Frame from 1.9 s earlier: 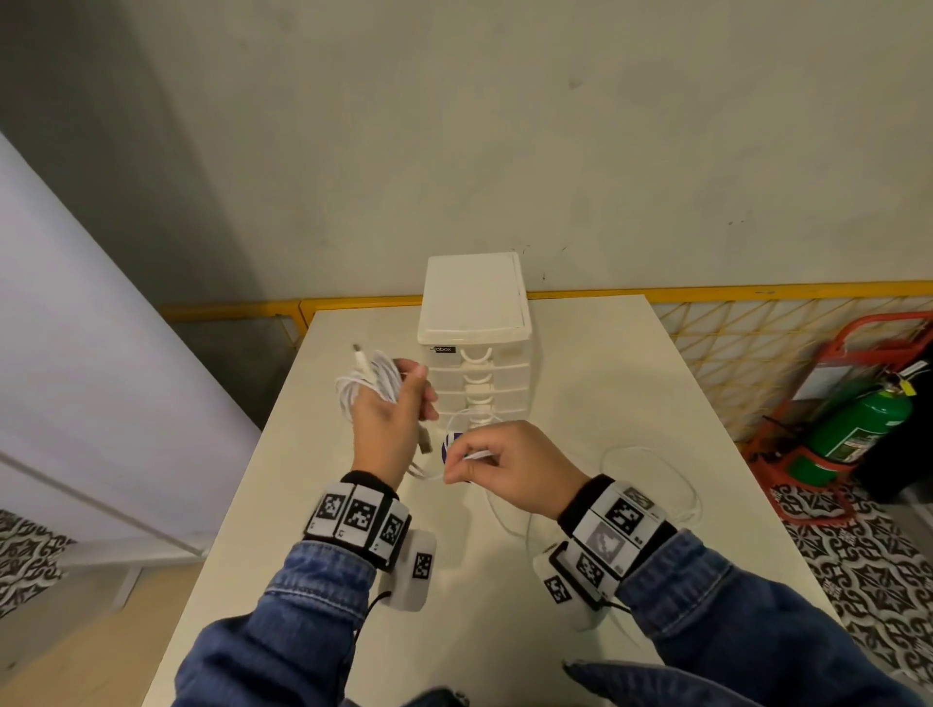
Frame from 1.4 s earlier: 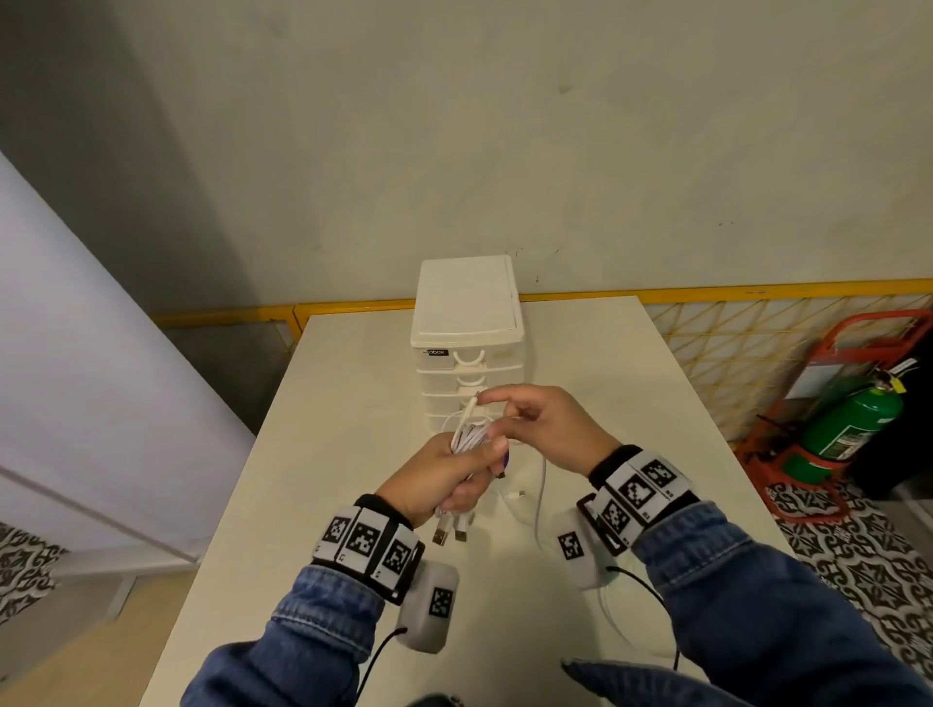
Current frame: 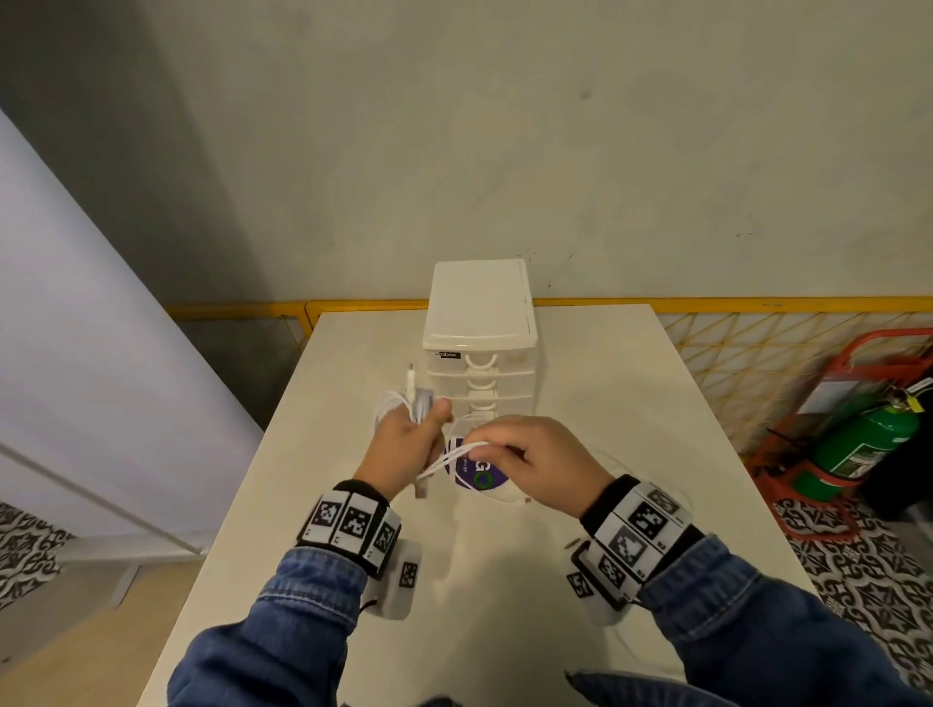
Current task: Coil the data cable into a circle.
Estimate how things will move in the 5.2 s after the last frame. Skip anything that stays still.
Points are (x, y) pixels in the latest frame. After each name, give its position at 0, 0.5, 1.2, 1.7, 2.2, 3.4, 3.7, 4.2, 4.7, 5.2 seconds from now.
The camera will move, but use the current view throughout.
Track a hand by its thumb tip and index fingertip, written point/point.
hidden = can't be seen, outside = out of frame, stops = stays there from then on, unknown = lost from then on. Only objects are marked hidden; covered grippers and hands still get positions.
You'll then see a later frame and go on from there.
white data cable: (413, 415) (496, 444) (373, 393) (475, 460) (490, 435) (482, 468) (489, 464) (502, 464) (498, 434) (466, 419)
left hand: (443, 395)/(445, 439) (517, 427)/(521, 463) (354, 335)/(377, 364) (466, 402)/(497, 480) (483, 379)/(508, 440) (488, 418)/(496, 492) (527, 478)/(504, 503) (529, 458)/(516, 490) (510, 416)/(509, 454) (457, 371)/(477, 414)
right hand: (473, 445)/(459, 450) (518, 426)/(499, 409) (487, 504)/(484, 505) (484, 443)/(482, 441) (530, 438)/(508, 424) (489, 461)/(496, 453) (523, 439)/(519, 449) (543, 426)/(538, 446) (545, 426)/(538, 438) (542, 443)/(522, 440)

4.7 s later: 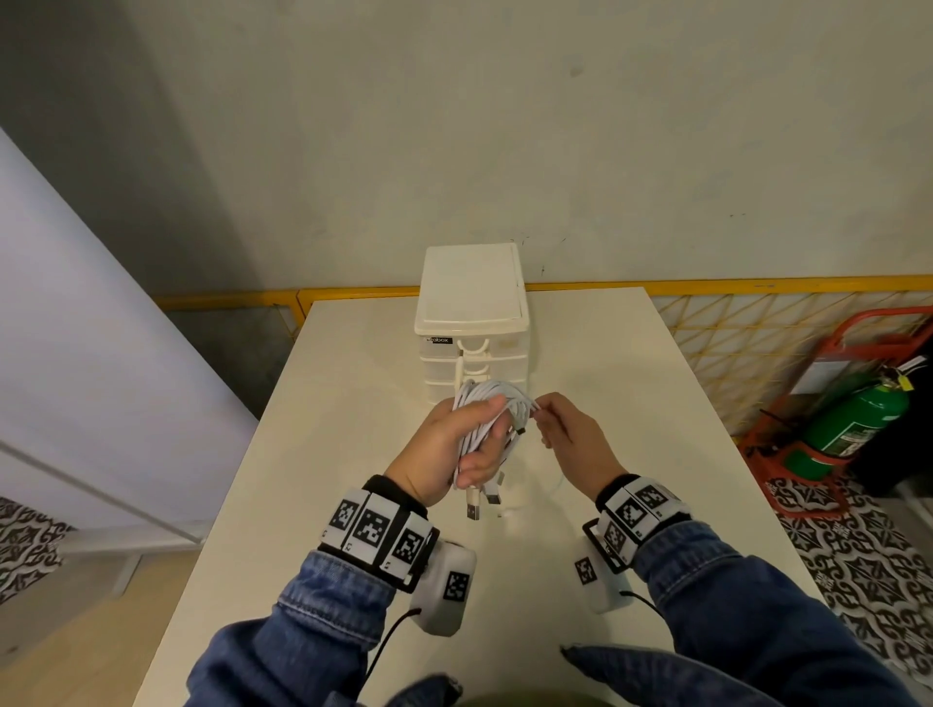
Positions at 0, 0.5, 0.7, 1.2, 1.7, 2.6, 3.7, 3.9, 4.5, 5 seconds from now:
white data cable: (490, 417) (458, 403) (448, 394) (400, 362) (360, 330) (515, 428) (513, 418) (505, 408) (515, 398) (501, 440)
left hand: (500, 399)/(499, 436) (447, 354)/(467, 396) (434, 347)/(447, 372) (383, 302)/(406, 330) (390, 282)/(401, 315) (547, 434)/(526, 462) (520, 393)/(522, 367) (504, 386)/(497, 348) (523, 407)/(501, 350) (508, 396)/(492, 390)
right hand: (537, 409)/(530, 421) (534, 426)/(515, 424) (534, 435)/(519, 429) (524, 464)/(506, 464) (478, 469)/(459, 461) (526, 377)/(487, 396) (518, 367)/(502, 343) (526, 368)/(507, 338) (549, 373)/(522, 358) (503, 409)/(497, 395)

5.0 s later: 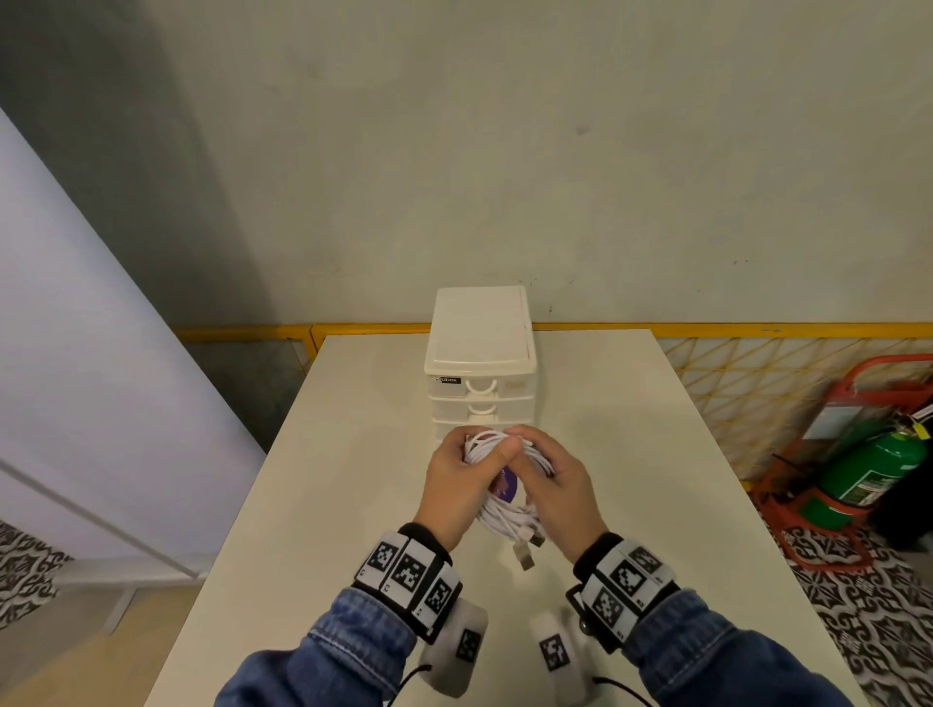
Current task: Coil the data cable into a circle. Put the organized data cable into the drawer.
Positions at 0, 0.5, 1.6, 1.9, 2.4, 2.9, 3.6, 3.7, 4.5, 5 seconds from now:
white data cable: (507, 484) (480, 498) (549, 431) (567, 409) (560, 406) (551, 407) (541, 416) (543, 414) (475, 462) (483, 496)
clear plastic drawer: (478, 446) (478, 446) (478, 446) (491, 438) (488, 442) (488, 460) (486, 485) (485, 484) (478, 460) (478, 460)
left hand: (515, 439)/(499, 433) (476, 446)/(468, 453) (508, 403)/(515, 412) (475, 450)/(478, 454) (486, 454)/(491, 456) (488, 490)/(491, 493) (492, 535)/(486, 547) (494, 536)/(487, 553) (473, 455)/(456, 438) (464, 459)/(463, 458)
right hand: (510, 453)/(504, 438) (490, 452)/(475, 448) (536, 379)/(532, 356) (535, 371)/(524, 348) (536, 368)/(525, 355) (524, 367)/(524, 354) (524, 368)/(525, 353) (524, 367)/(525, 352) (491, 419)/(487, 431) (492, 446)/(489, 457)

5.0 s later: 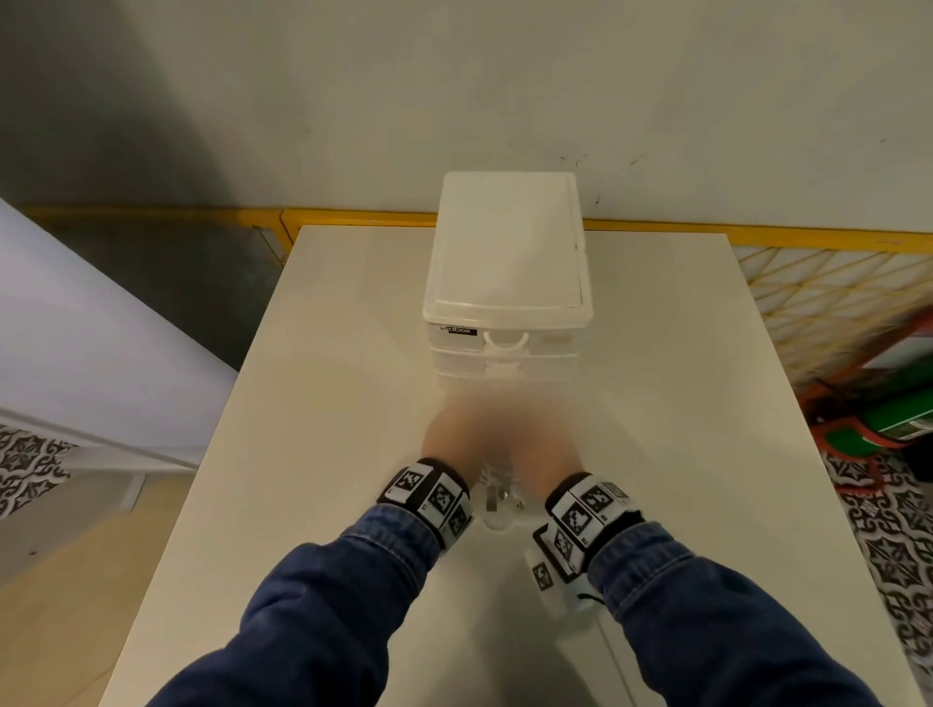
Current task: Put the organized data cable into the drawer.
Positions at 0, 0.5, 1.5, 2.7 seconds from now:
white data cable: (499, 466) (500, 438) (499, 443) (487, 424)
clear plastic drawer: (500, 484) (500, 484) (500, 484) (492, 442)
left hand: (476, 420)/(475, 414) (495, 432)/(480, 414) (488, 422)/(474, 401) (491, 292)/(439, 255)
right hand: (514, 407)/(507, 414) (509, 460)/(513, 410) (506, 484)/(519, 418) (503, 468)/(490, 412)

